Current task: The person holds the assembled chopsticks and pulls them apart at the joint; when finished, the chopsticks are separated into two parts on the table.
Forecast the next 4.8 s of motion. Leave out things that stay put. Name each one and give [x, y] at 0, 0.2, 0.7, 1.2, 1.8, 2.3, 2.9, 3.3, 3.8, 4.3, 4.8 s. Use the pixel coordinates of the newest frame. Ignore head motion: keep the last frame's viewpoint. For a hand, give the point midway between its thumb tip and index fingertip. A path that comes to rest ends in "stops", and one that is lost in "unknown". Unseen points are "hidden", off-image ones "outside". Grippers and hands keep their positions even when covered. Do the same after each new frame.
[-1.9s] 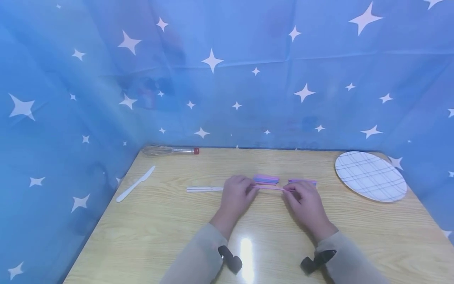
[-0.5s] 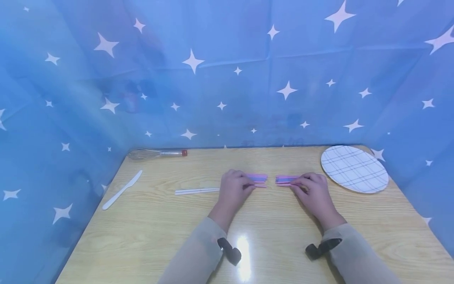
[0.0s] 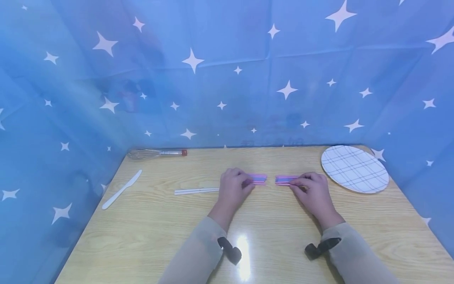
left hand: [259, 183] [259, 182] [258, 182] [258, 183] [250, 185] [217, 184] [200, 188] stops
right hand: [297, 186] [298, 185] [302, 180] [301, 180] [282, 180] [255, 182] [221, 186] [210, 190] stops

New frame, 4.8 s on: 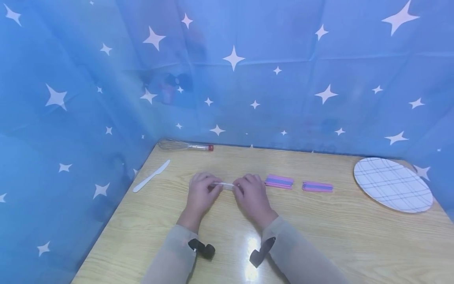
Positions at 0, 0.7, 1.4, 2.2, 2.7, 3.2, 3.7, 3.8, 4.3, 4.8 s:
white chopstick handle half: [214, 183] [216, 184] [224, 185] [243, 186] [263, 186] [282, 189] stops
white chopstick tip half: [233, 185] [238, 187] [244, 188] [263, 190] [285, 191] [304, 194] [315, 194] [316, 194] stops
left hand: [228, 184] [230, 185] [237, 187] [257, 188] [277, 189] [294, 192] [297, 192] [297, 192] [295, 191] [294, 189]
right hand: [238, 187] [242, 187] [248, 188] [268, 191] [288, 193] [306, 195] [317, 195] [318, 195] [324, 196] [323, 196]

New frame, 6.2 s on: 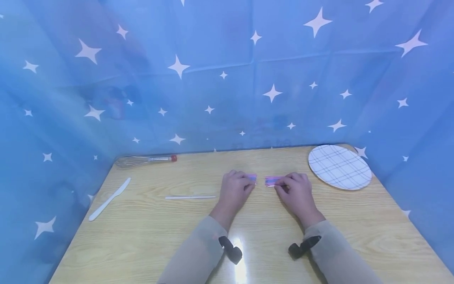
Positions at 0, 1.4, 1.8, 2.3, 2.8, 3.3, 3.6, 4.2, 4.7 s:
white chopstick handle half: [179, 198] [179, 198] [180, 198] [181, 197] [183, 197] [184, 193] [185, 193] [185, 192] [188, 192]
left hand: [261, 184] [216, 192] [197, 194] [194, 196] [192, 195] stops
right hand: [282, 186] [236, 193] [221, 194] [216, 196] [219, 193] [223, 191] [220, 192] [222, 193] [225, 193]

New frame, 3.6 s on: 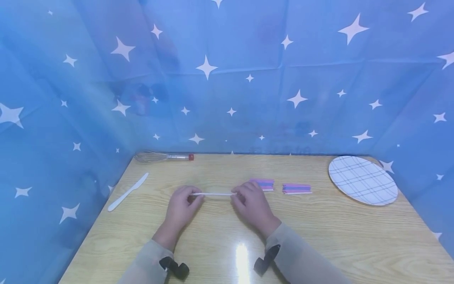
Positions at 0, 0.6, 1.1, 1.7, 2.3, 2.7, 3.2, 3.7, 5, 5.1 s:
white chopstick handle half: [201, 193] [201, 192] [204, 192] [215, 193] [238, 191] [251, 192] [262, 189] stops
white chopstick tip half: [226, 194] [226, 194] [230, 194] [241, 197] [263, 196] [278, 195] [289, 193] [290, 192] [298, 193] [298, 194]
left hand: [207, 196] [207, 194] [209, 193] [220, 193] [240, 192] [255, 193] [266, 190] stops
right hand: [237, 195] [239, 196] [243, 197] [254, 200] [276, 199] [292, 197] [304, 196] [306, 196] [313, 195] [313, 195]

